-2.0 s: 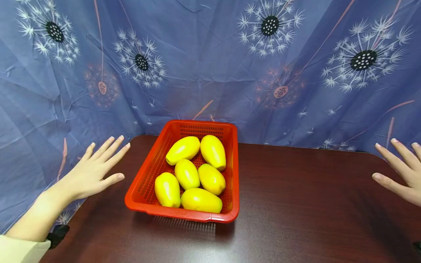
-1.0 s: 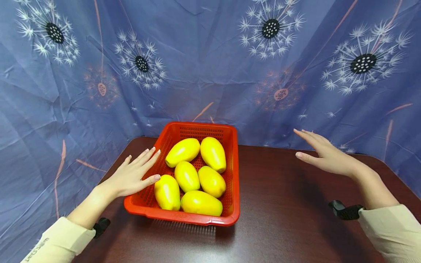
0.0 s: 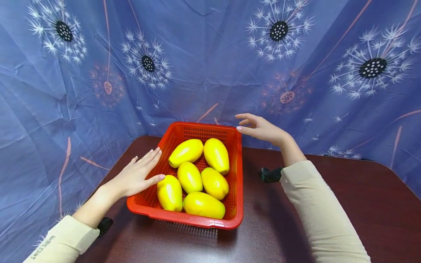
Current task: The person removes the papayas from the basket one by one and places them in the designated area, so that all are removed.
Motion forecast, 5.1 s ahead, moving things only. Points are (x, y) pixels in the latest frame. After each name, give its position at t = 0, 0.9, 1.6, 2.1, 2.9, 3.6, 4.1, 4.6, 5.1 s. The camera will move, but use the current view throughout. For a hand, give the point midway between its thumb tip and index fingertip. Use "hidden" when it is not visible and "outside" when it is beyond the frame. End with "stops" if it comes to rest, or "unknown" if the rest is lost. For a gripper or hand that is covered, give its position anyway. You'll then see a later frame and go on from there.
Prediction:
yellow papaya: (216, 156) (216, 156) (214, 155) (214, 155) (213, 152) (212, 146) (215, 139) (226, 135) (250, 139)
left hand: (166, 165) (157, 160) stops
right hand: (241, 123) (218, 137) (213, 146) (212, 148) (212, 143) (214, 136) (220, 128) (234, 124) (260, 127)

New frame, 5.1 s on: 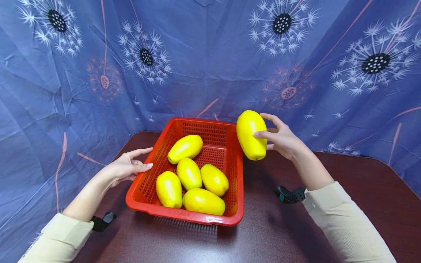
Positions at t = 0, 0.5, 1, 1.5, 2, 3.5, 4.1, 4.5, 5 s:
yellow papaya: (251, 135) (265, 145) (270, 148) (263, 157) (263, 156) (262, 155) (258, 155) stops
right hand: (261, 123) (277, 133) (280, 138) (272, 147) (272, 146) (273, 146) (274, 139) (256, 140) (226, 151)

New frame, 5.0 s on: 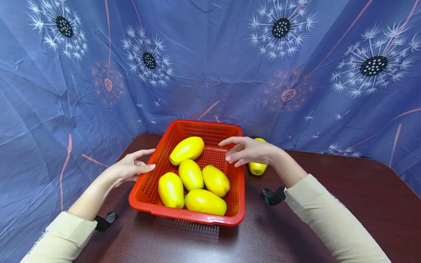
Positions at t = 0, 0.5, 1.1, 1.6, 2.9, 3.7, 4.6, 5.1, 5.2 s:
yellow papaya: (216, 181) (216, 181) (216, 181) (216, 177) (242, 150) (280, 155) (281, 163) (281, 158) (281, 158)
right hand: (227, 152) (213, 173) (211, 180) (211, 176) (247, 144) (286, 149) (286, 158) (285, 152) (285, 151)

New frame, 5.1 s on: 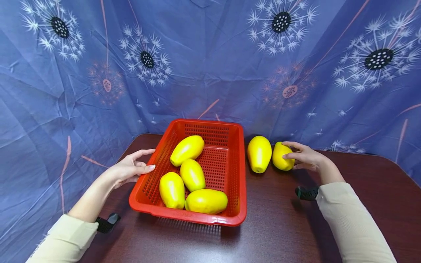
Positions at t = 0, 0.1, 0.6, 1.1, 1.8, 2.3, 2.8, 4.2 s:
right hand: (287, 150) (287, 149) (288, 148) (287, 147) (289, 148) (290, 133) (250, 128) (194, 156)

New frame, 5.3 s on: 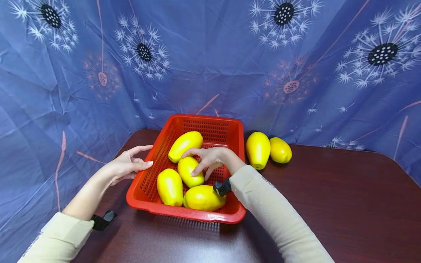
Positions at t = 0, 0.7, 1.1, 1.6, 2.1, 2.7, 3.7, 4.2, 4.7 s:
yellow papaya: (191, 172) (192, 172) (190, 170) (190, 160) (201, 147) (219, 140) (246, 137) (259, 141) (275, 145)
right hand: (190, 167) (190, 167) (189, 163) (191, 153) (204, 139) (224, 131) (253, 128) (267, 132) (283, 136)

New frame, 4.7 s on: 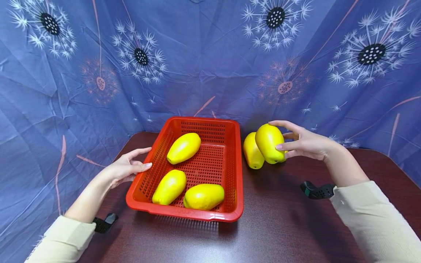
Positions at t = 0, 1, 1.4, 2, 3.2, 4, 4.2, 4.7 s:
yellow papaya: (270, 144) (294, 158) (300, 163) (303, 169) (299, 156) (297, 151) stops
right hand: (278, 135) (302, 151) (307, 156) (310, 161) (303, 149) (302, 146) (303, 145) (300, 128)

